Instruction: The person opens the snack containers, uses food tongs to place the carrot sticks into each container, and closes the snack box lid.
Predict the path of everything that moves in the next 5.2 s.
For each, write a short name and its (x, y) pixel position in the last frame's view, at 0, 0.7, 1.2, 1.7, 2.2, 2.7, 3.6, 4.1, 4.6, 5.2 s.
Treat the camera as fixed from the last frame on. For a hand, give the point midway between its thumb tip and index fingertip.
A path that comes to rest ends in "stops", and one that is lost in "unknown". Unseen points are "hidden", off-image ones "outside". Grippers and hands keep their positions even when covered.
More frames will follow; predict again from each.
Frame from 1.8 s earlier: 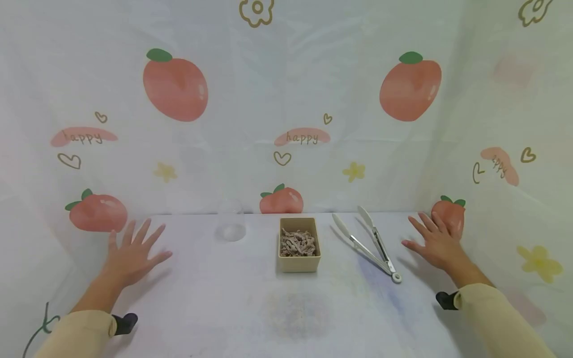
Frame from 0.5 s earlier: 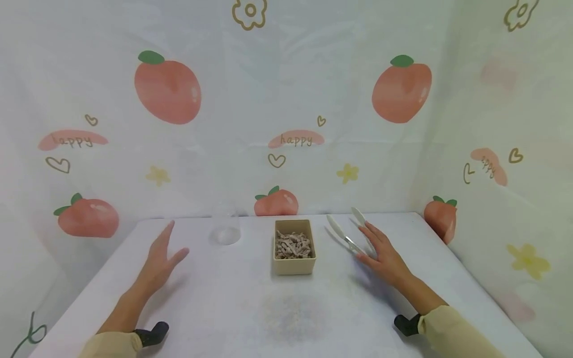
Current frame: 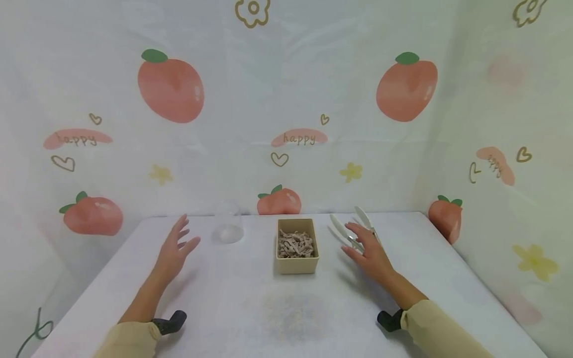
clear plastic jar: (228, 224) (228, 224) (228, 224) (228, 224) (229, 223) (231, 225) (240, 228) (249, 233) (254, 236) (258, 240)
clear round plastic lid: (227, 208) (227, 208) (227, 208) (227, 208) (227, 207) (229, 209) (238, 212) (246, 216) (251, 220) (255, 223)
left hand: (187, 226) (205, 214) (217, 209) (220, 209) (221, 211) (222, 211) (234, 215) (242, 221) (250, 226) (254, 230)
right hand: (343, 238) (321, 231) (312, 233) (309, 239) stops

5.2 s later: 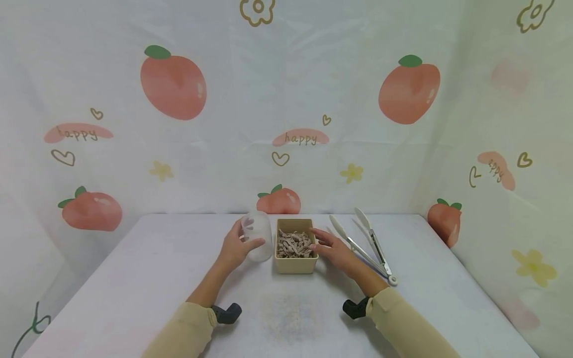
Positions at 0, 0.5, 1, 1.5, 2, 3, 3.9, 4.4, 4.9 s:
right hand: (308, 239) (308, 239) (310, 238) (318, 224) (305, 211) (258, 224) (252, 230) stops

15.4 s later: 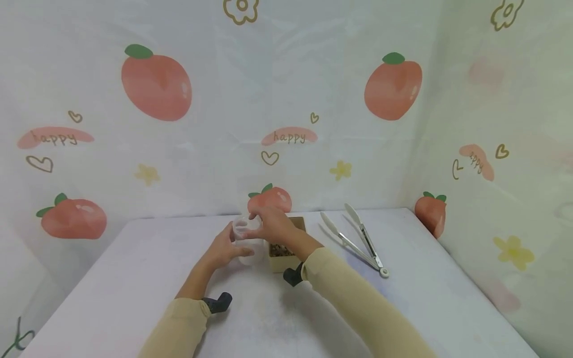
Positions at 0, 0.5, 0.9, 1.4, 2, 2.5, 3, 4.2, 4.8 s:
clear round plastic lid: (247, 226) (247, 224) (247, 225) (246, 225) (247, 219) (256, 218) (265, 223) (287, 263) (294, 288)
right hand: (242, 231) (246, 228) (249, 228) (238, 228) (239, 220) (247, 219) (256, 226) (281, 268) (284, 293)

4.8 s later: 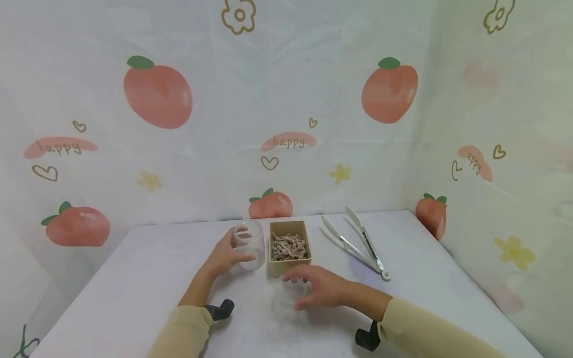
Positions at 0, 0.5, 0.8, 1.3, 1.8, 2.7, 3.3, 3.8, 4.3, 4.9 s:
right hand: (285, 296) (290, 303) (293, 304) (297, 306) (311, 292) (339, 249) (355, 241) (361, 246) (367, 255) (368, 257)

